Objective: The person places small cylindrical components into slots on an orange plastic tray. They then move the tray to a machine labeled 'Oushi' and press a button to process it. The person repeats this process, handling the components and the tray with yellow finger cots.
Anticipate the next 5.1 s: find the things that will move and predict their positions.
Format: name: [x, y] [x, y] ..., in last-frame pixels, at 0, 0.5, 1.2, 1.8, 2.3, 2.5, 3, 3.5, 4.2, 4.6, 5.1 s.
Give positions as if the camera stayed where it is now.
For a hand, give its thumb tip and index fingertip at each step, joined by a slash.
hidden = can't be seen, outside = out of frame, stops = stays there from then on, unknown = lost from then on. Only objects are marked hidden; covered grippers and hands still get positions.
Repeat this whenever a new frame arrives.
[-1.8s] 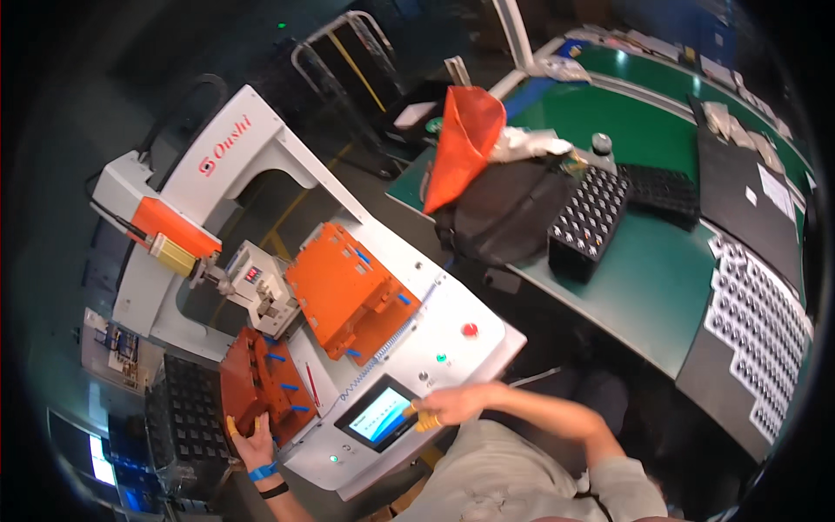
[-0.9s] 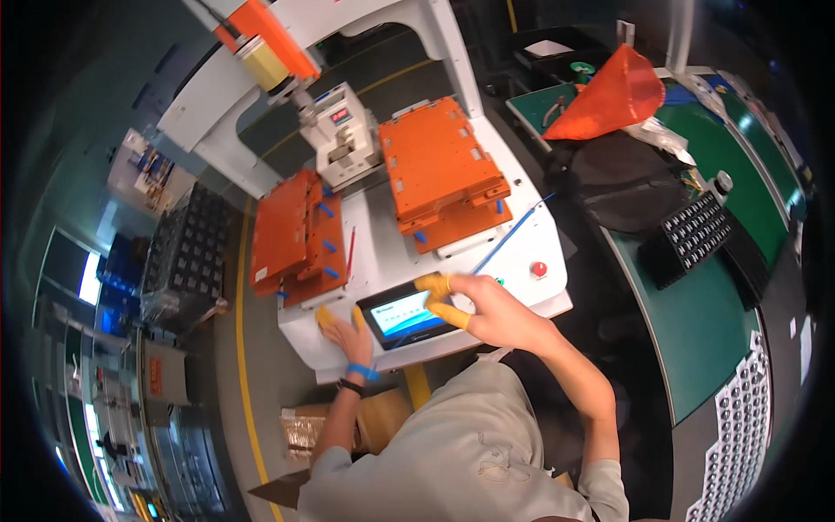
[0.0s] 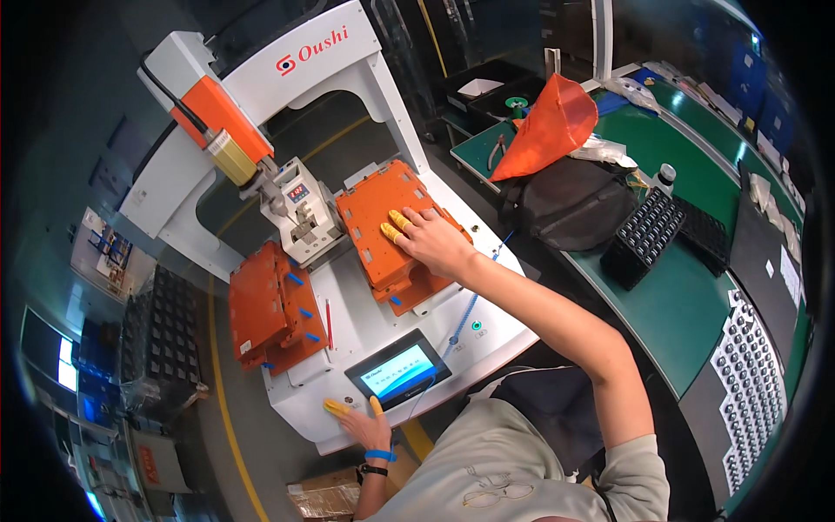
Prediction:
orange hinged tray: [391, 219] [379, 247] [471, 248] [656, 338] [674, 337] [677, 326] [685, 319] [683, 319] [687, 321] [705, 301] [706, 287]
left hand: [373, 399]/[333, 401] [366, 313]/[385, 286] [389, 306]/[403, 271] [572, 342]/[595, 321] [620, 351]/[621, 332] [629, 344]/[630, 322] [636, 347]/[637, 324] stops
right hand: [415, 253]/[392, 229] [384, 283]/[385, 278] [501, 351]/[522, 283] [649, 408]/[668, 376] [673, 391]/[681, 369] [681, 374]/[694, 367] [663, 376]/[687, 346] [668, 368]/[686, 347] [697, 356]/[714, 330] [759, 264]/[762, 267] [731, 301]/[738, 311]

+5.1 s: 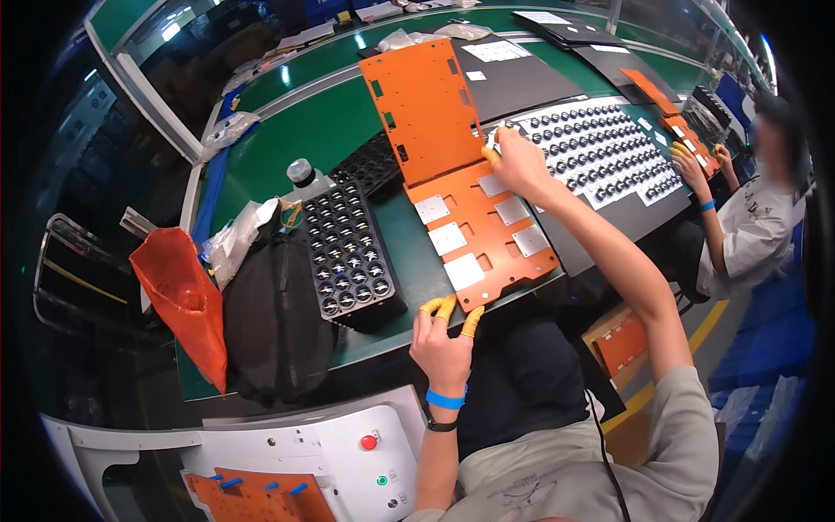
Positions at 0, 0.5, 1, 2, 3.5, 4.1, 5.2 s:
white plate with black cylinder: [510, 210] [510, 210] [510, 210] [572, 194] [499, 123] [515, 127] [502, 133]
right hand: [486, 150]/[502, 144] [495, 177]/[506, 186] [498, 171]/[505, 179] [557, 203]/[573, 198] [509, 131]/[508, 121] [517, 133]/[517, 126] [499, 137]/[508, 127]

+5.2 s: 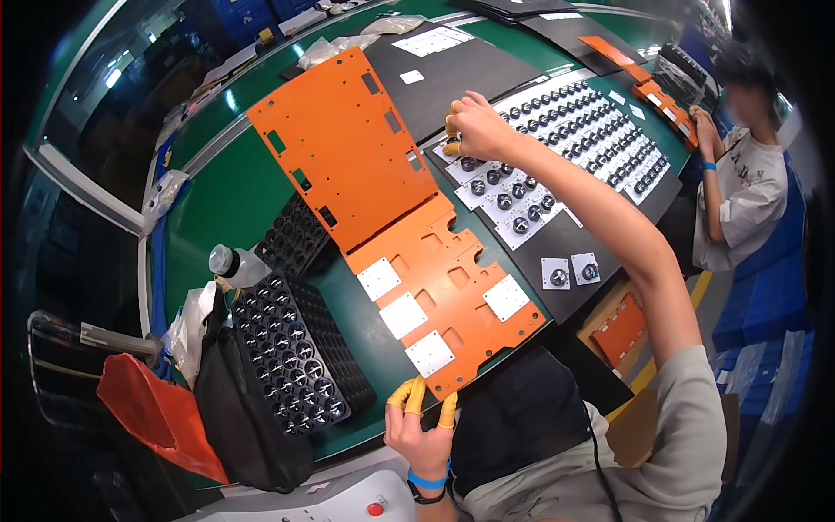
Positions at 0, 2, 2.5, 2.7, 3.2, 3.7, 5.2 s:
white plate with black cylinder: [505, 298] [505, 298] [505, 298] [505, 298] [505, 298] [505, 298] [551, 255]
white plate with black cylinder: [556, 274] [556, 274] [556, 274] [553, 273] [558, 230] [561, 224] hidden
white plate with black cylinder: [586, 269] [567, 220] [569, 214] [571, 214] hidden hidden hidden
left hand: [451, 393]/[421, 380] [442, 385]/[412, 374] [441, 385]/[413, 373] [441, 384]/[412, 373] [442, 381]/[413, 371] [449, 382]/[416, 372] [452, 341]/[409, 352]
right hand: [448, 150]/[456, 135] [567, 226]/[571, 210] [564, 222]/[573, 207] [547, 270]/[562, 257] [560, 235]/[551, 224] [556, 231]/[552, 212] [550, 262]/[553, 243]

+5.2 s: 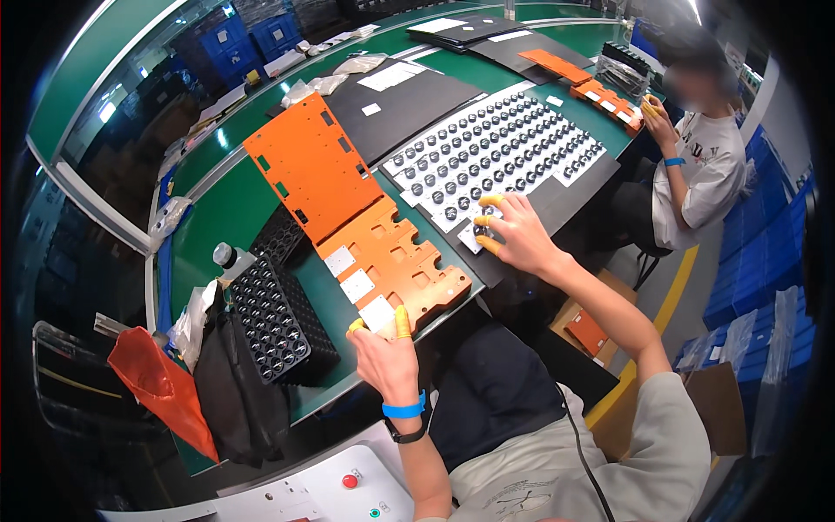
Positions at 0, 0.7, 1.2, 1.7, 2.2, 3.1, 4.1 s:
white plate with black cylinder: [377, 313] [378, 314] [379, 312] [443, 303] [527, 260] [564, 178] hidden
left hand: [402, 311]/[369, 324] [380, 317]/[366, 328] [365, 320]/[363, 323] [432, 306]/[451, 291] [497, 294]/[496, 295] [425, 282]/[384, 272] [326, 261]/[322, 267]
right hand: [483, 242]/[483, 226] [447, 257]/[455, 234] [425, 269]/[443, 257] [459, 312]/[459, 291] [536, 267]/[538, 246] [564, 189]/[561, 167] [494, 311]/[487, 291]

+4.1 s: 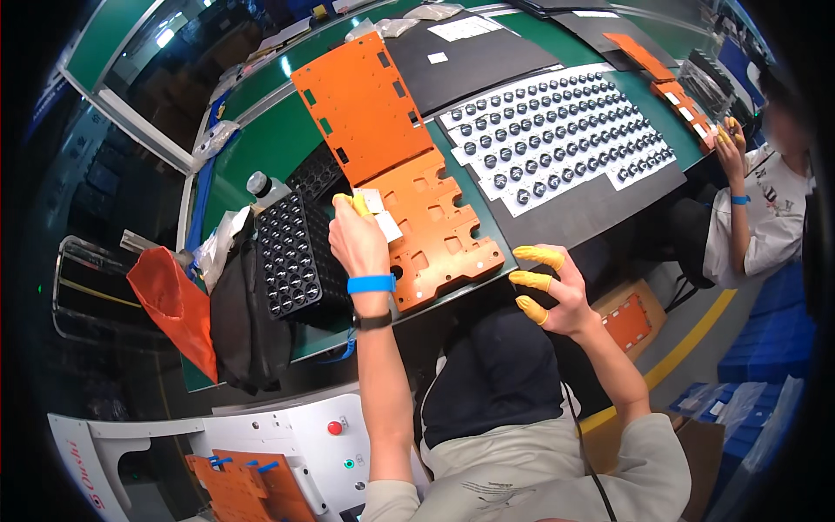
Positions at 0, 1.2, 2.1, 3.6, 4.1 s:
white plate with black cylinder: [388, 227] [614, 184] hidden hidden hidden
white plate with black cylinder: [369, 201] [431, 271] [451, 274] [601, 190] [600, 186]
left hand: [360, 206]/[355, 210] [425, 230]/[440, 207] [446, 228]/[461, 208] unknown
right hand: [519, 297]/[517, 275] [612, 188]/[617, 176] [520, 246]/[527, 219] [604, 197]/[605, 181] [605, 196]/[603, 177]

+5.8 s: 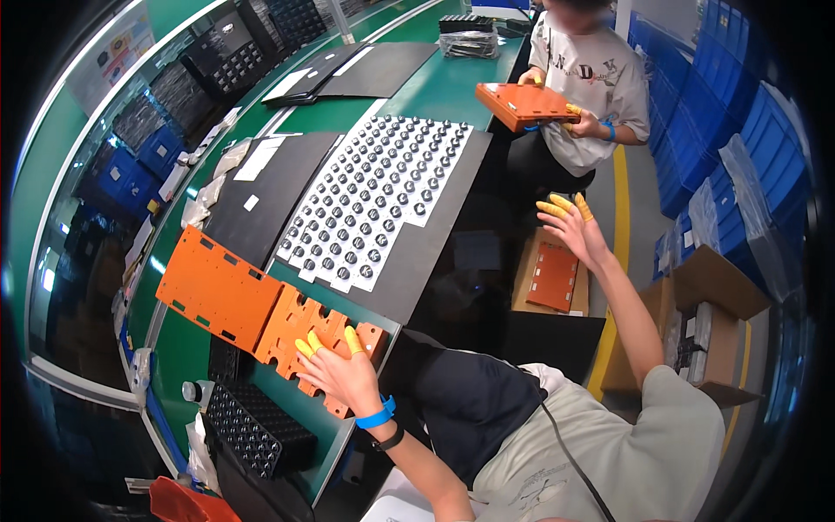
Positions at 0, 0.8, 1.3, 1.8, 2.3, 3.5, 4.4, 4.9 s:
orange hinged tray: [526, 104] [553, 181] [528, 250] [397, 455] outside outside outside outside
left hand: [347, 332]/[309, 335] [343, 332]/[301, 340] [511, 365]/[448, 324] outside/[358, 502] outside outside outside outside
right hand: [580, 195]/[550, 197] [577, 176]/[572, 169] [574, 199]/[563, 187] [517, 394]/[474, 360] [389, 455]/[367, 472] outside [466, 521]/outside [471, 514]/outside

